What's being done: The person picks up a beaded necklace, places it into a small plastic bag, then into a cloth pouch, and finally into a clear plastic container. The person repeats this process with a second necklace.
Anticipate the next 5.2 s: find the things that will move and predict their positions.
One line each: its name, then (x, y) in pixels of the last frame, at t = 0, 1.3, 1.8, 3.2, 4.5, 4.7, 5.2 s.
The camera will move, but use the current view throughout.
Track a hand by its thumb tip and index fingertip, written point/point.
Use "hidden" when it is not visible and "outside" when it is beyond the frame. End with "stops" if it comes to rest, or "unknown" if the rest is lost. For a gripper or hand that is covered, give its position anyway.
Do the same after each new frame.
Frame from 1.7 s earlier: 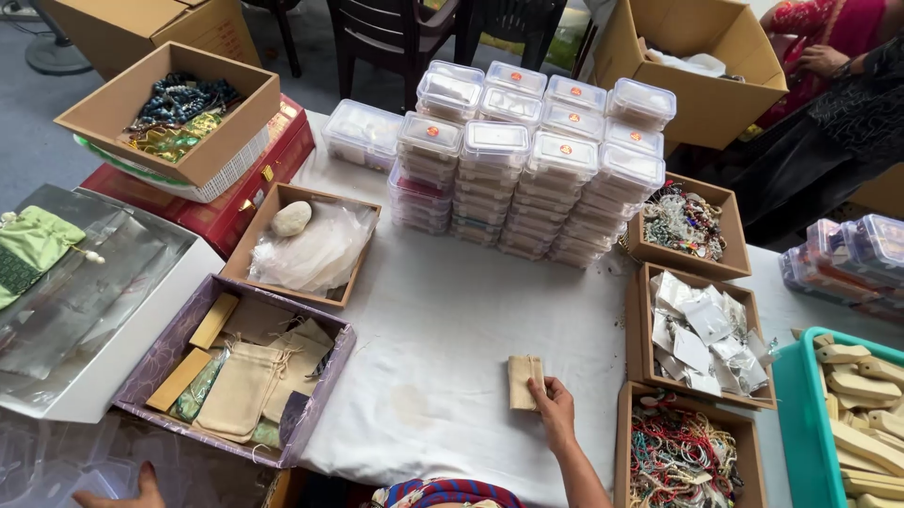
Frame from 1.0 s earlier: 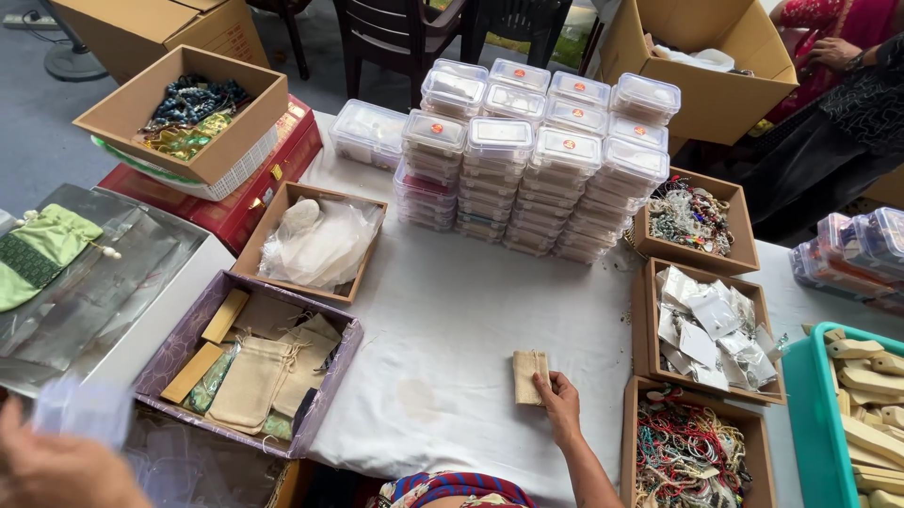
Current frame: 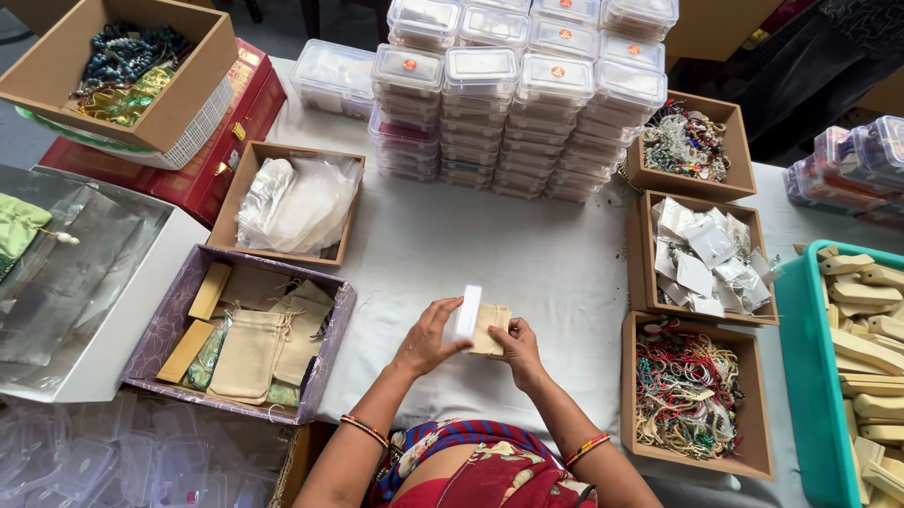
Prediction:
folded beige cloth pouch: (490, 330) (498, 319) (500, 277) (472, 334) hidden hidden hidden
clear plastic container with orange sticker: (468, 315) (463, 319) (464, 323) (472, 325) (479, 329) (495, 303) (656, 43)
left hand: (467, 334)/(458, 300) (464, 345)/(452, 302) (460, 354)/(444, 309) (456, 348)/(446, 322) (469, 329)/(463, 305) (469, 321)/(460, 290) (448, 321)/(439, 297)
right hand: (494, 327)/(500, 324) (506, 316)/(506, 316) (504, 283)/(507, 277) (474, 341)/(496, 303) (490, 330)/(490, 312) (510, 313)/(511, 286) (675, 67)/(676, 40)

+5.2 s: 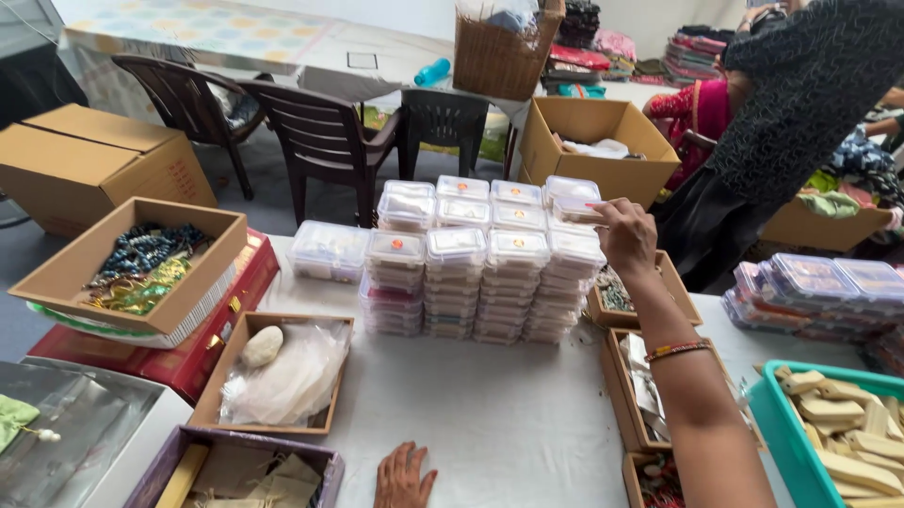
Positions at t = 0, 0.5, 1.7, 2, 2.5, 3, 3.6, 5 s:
silvery beaded necklace: hidden hidden hidden hidden hidden hidden (670, 454) (498, 470)
left hand: (434, 470)/(422, 444) (435, 466)/(424, 445) (430, 449)/(419, 429) (428, 451)/(420, 432) (427, 455)/(419, 436) (428, 455)/(420, 436) (426, 455)/(418, 436) (472, 462)/(478, 469)
right hand: (599, 226)/(595, 208) (586, 224)/(582, 213) (715, 481)/(720, 471) (670, 460)/(668, 451) (686, 480)/(688, 464) (648, 464)/(655, 461) (679, 449)/(684, 441) (525, 466)/(525, 461)

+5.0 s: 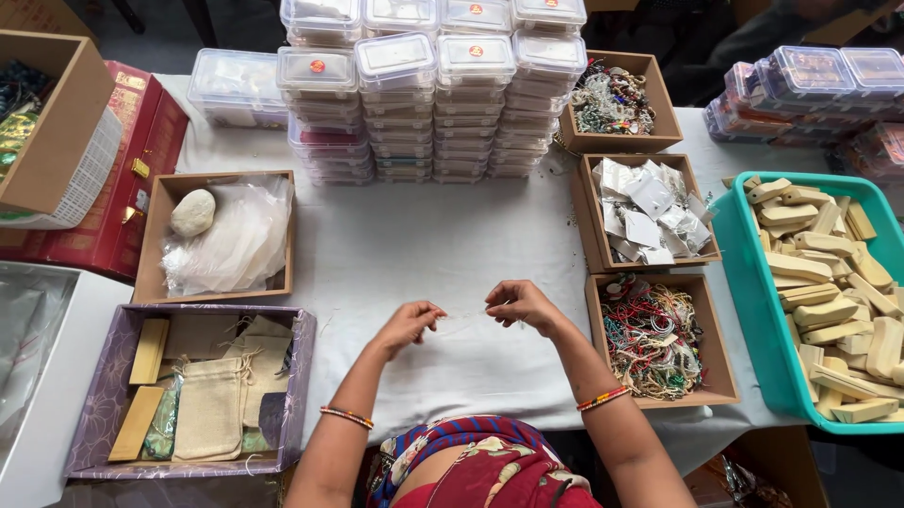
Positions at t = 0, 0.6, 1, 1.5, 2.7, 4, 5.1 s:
silvery beaded necklace: (463, 315) (431, 287) (422, 300) (433, 297) (433, 298) (444, 303) (444, 306)
left hand: (438, 311)/(445, 316) (394, 307)/(387, 288) (397, 312)/(390, 289) (390, 310)/(394, 302) (395, 312)/(394, 294) (432, 313)/(430, 310) (432, 300)/(442, 303)
right hand: (488, 309)/(489, 304) (482, 298)/(478, 289) (449, 306)/(454, 276) (481, 304)/(472, 288) (463, 301)/(469, 275) (452, 305)/(447, 291) (455, 299)/(456, 300)

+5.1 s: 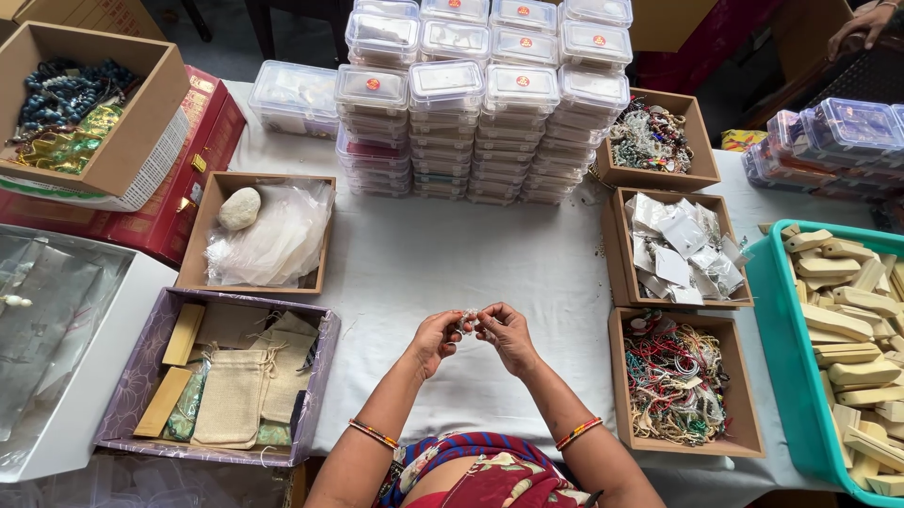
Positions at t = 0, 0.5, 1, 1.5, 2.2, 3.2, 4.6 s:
silvery beaded necklace: (469, 320) (465, 312) (467, 315) (466, 331) (474, 332) (473, 334) (488, 322)
left hand: (458, 313)/(467, 317) (464, 308)/(468, 310) (463, 308)/(471, 315) (462, 318)/(470, 333) (474, 319)/(475, 322) (474, 322)/(475, 319) (228, 256)/(219, 249)
right hand: (481, 314)/(482, 316) (471, 330)/(467, 323) (468, 333)/(462, 328) (470, 329)/(468, 324) (479, 318)/(479, 314) (483, 319)/(466, 322) (491, 312)/(487, 305)

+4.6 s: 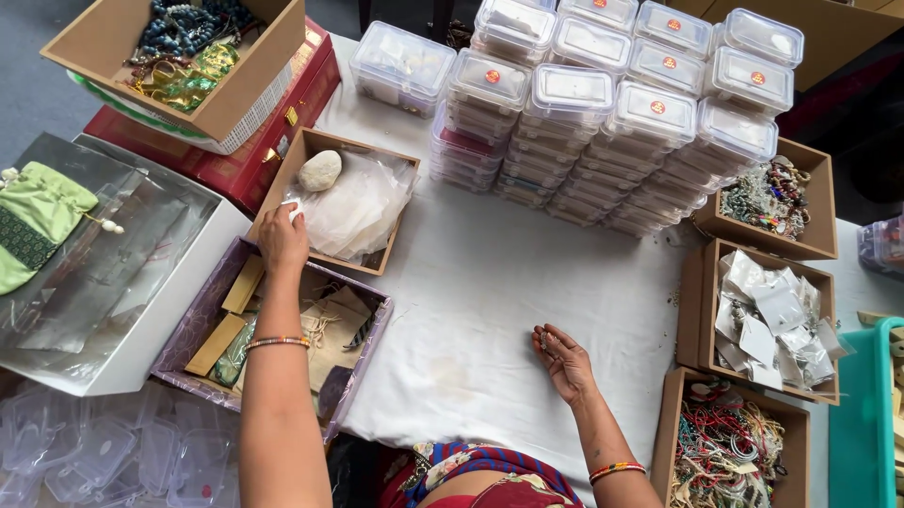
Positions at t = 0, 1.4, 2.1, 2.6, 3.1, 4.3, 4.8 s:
silvery beaded necklace: (541, 343) (545, 344) (542, 349) (541, 351) (542, 351) (534, 351) (533, 367)
small clear plastic bag: hidden hidden hidden hidden (314, 243) (468, 280) (357, 215)
left hand: (302, 216)/(294, 206) (320, 210)/(313, 204) (309, 226)/(316, 219) (321, 236)/(313, 240) (314, 241)/(318, 234) (458, 269)/(451, 252) (345, 219)/(332, 210)
right hand: (548, 334)/(544, 324) (550, 338)/(546, 328) (548, 341)/(543, 330) (546, 345)/(541, 334) (546, 345)/(541, 334) (541, 345)/(535, 334) (538, 362)/(533, 351)

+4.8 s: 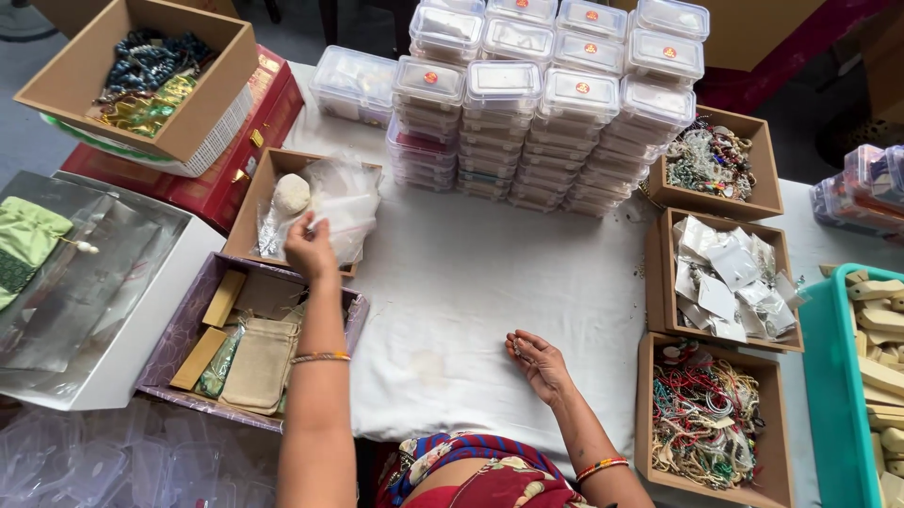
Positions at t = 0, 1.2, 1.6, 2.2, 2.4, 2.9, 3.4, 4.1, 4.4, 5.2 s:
silvery beaded necklace: (516, 346) (517, 350) (515, 350) (519, 353) (520, 356) (529, 350) (531, 334) (524, 326) stops
small clear plastic bag: (336, 216) (507, 306) (507, 338) (505, 339) (505, 338) (512, 338) stops
small clear zip bag: (343, 240) (342, 268) (342, 268) (342, 268) (342, 268) (342, 268) (342, 268) (340, 269) (324, 240) (307, 221)
left hand: (324, 221)/(312, 213) (504, 344)/(508, 321) (502, 331)/(504, 326) (508, 333)/(507, 336) (501, 316)/(498, 316) (509, 358)/(514, 324) (511, 355)/(513, 319) (382, 287)/(359, 255) (347, 245)/(345, 248) (319, 323)/(307, 310)
right hand: (520, 339)/(515, 331) (514, 329)/(513, 333) (516, 329)/(506, 335) (520, 334)/(518, 339) (519, 337)/(518, 344) (532, 332)/(524, 334) (539, 327)/(528, 312) (518, 358)/(518, 341) stops

